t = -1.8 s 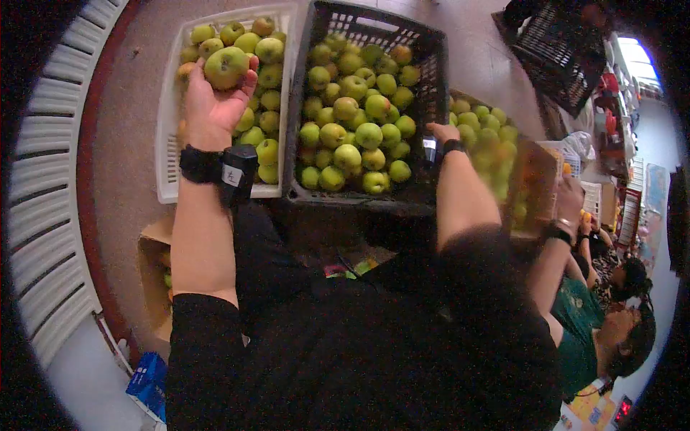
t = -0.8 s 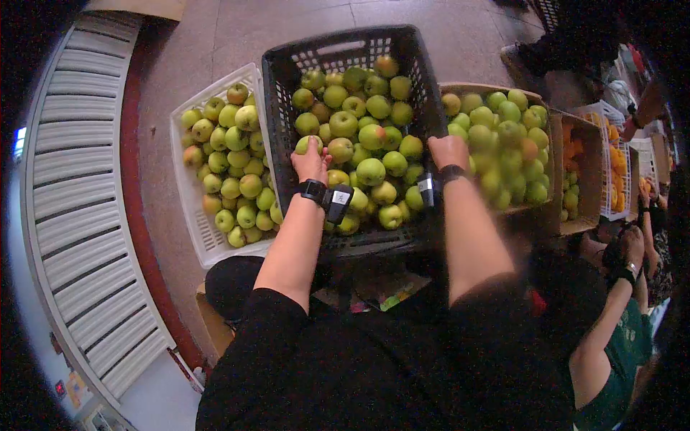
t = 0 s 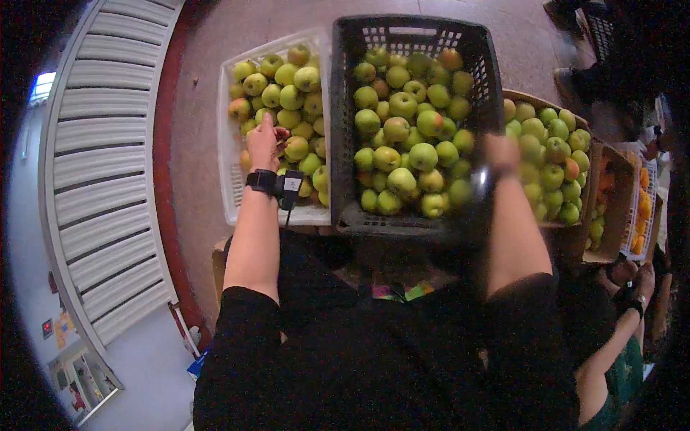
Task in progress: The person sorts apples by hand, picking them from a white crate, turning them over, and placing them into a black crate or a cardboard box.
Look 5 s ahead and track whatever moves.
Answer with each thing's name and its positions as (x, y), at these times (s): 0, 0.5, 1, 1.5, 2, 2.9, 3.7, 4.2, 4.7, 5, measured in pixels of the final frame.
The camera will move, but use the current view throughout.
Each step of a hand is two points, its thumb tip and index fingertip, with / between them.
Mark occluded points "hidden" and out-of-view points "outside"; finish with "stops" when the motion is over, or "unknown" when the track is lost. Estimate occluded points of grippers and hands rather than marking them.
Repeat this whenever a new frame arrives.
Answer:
black plastic crate: (415, 126) (413, 129) (410, 128) (415, 124) (427, 112) (417, 125) stops
green apple: hidden (298, 145) (289, 113) (446, 171) (445, 172) (453, 178) stops
left hand: (271, 117)/(279, 126) (305, 153)/(294, 132) (268, 108)/(296, 99) (458, 168)/(455, 159) (451, 178)/(449, 158) (132, 313)/(186, 299) (145, 353)/(169, 356) (105, 346)/(124, 357) (262, 49)/(266, 38) (306, 93)/(314, 69)

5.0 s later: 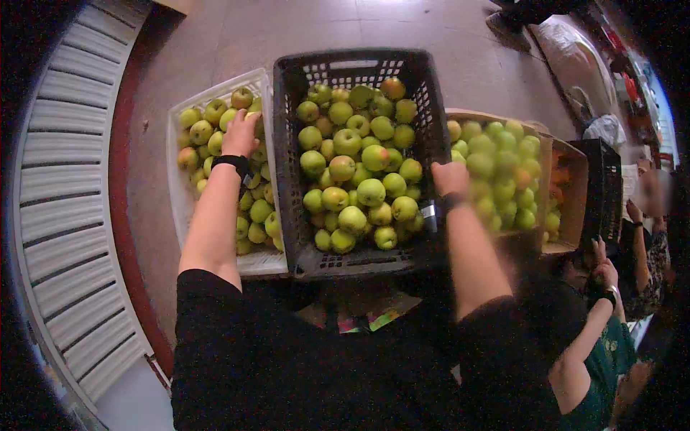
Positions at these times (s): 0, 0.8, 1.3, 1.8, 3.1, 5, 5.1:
black plastic crate: (361, 164) (361, 164) (372, 169) (379, 164) (368, 158) (366, 154) (361, 157)
large yellow-green apple: (254, 123) (267, 107) (335, 122) (174, 133) (322, 216) hidden hidden
left hand: (251, 140)/(257, 114) (243, 100)/(285, 98) (320, 103)/(347, 108) (195, 162)/(201, 144) (303, 202)/(330, 188) (228, 323)/(237, 321) (229, 318)/(240, 318)

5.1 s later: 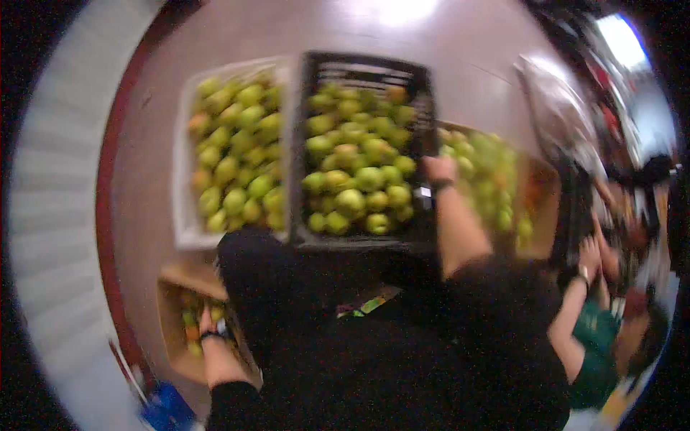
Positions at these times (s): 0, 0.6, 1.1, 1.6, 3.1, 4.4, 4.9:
green apple: (250, 116) (250, 116) (250, 116) (250, 116) (267, 85) (354, 164) (410, 161)
left hand: (206, 302)/(217, 304) (159, 231)/(166, 225) (194, 97)/(209, 89) (211, 130)/(208, 131) (254, 71)/(288, 72) (340, 166)/(326, 130) (279, 134)/(269, 112)
right hand: (423, 160)/(430, 166) (438, 164)/(438, 166) (439, 164)/(437, 167) (430, 165)/(430, 169) (429, 161)/(434, 168) (360, 152)/(357, 150) (408, 144)/(410, 145)

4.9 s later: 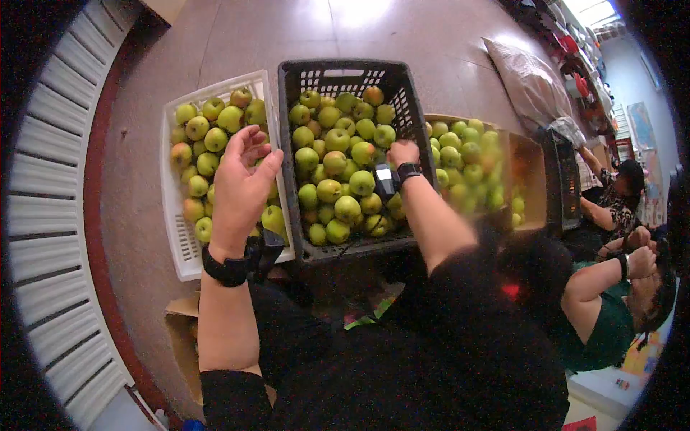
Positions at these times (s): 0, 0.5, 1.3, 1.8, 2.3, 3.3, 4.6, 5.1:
black plastic crate: (350, 162) (350, 156) (349, 156) (352, 157) (349, 148) (352, 149) (350, 155) (361, 151)
green apple: (397, 157) (383, 139) stops
green apple with a brown spot: (231, 119) (231, 119) (230, 115) (174, 162) (155, 388) (213, 377) hidden hidden
left hand: (276, 152)/(259, 130) (187, 135)/(181, 127) (238, 127)/(225, 102) (181, 175)/(169, 150) (148, 401)/(152, 386) (216, 364)/(213, 368) (184, 156)/(178, 142) (186, 165)/(169, 149)
right hand: (393, 141)/(395, 142) (412, 145)/(424, 147) (413, 143)/(424, 151) (413, 141)/(424, 145) (413, 148)/(431, 148) (415, 178)/(428, 179) (412, 150)/(427, 160) (417, 148)/(424, 156)

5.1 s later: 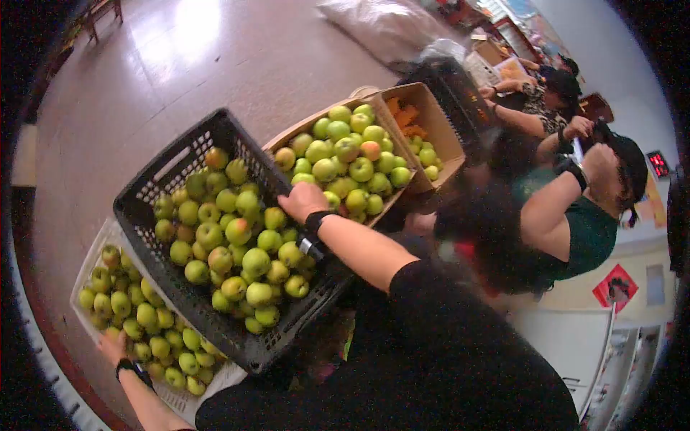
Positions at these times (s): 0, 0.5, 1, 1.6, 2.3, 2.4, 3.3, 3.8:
red-blushed green apple: (112, 337) (103, 324) (122, 246) (230, 223) (192, 208) (201, 193) stops
left hand: (121, 334)/(100, 330) (101, 316)/(99, 314) (124, 240)/(120, 234) (227, 213)/(228, 213) (190, 208)/(188, 206) (187, 210)/(185, 207) unknown

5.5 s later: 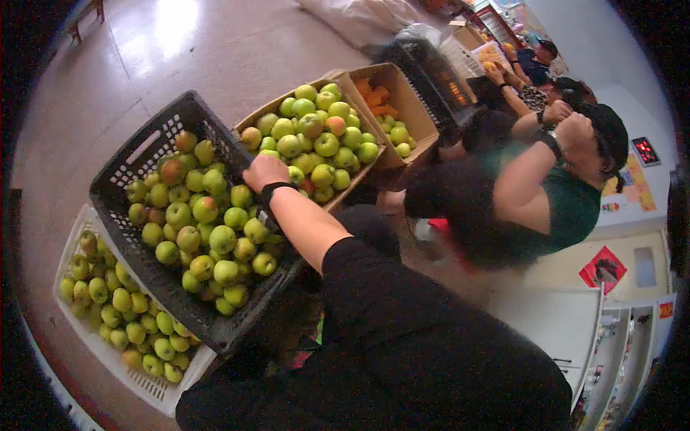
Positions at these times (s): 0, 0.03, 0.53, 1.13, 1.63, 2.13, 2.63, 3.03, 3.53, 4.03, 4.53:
yellow-green apple: hidden hidden (147, 412) (147, 412) (130, 375) (122, 348) (117, 329) (121, 334) (137, 327) (108, 317) (173, 186)

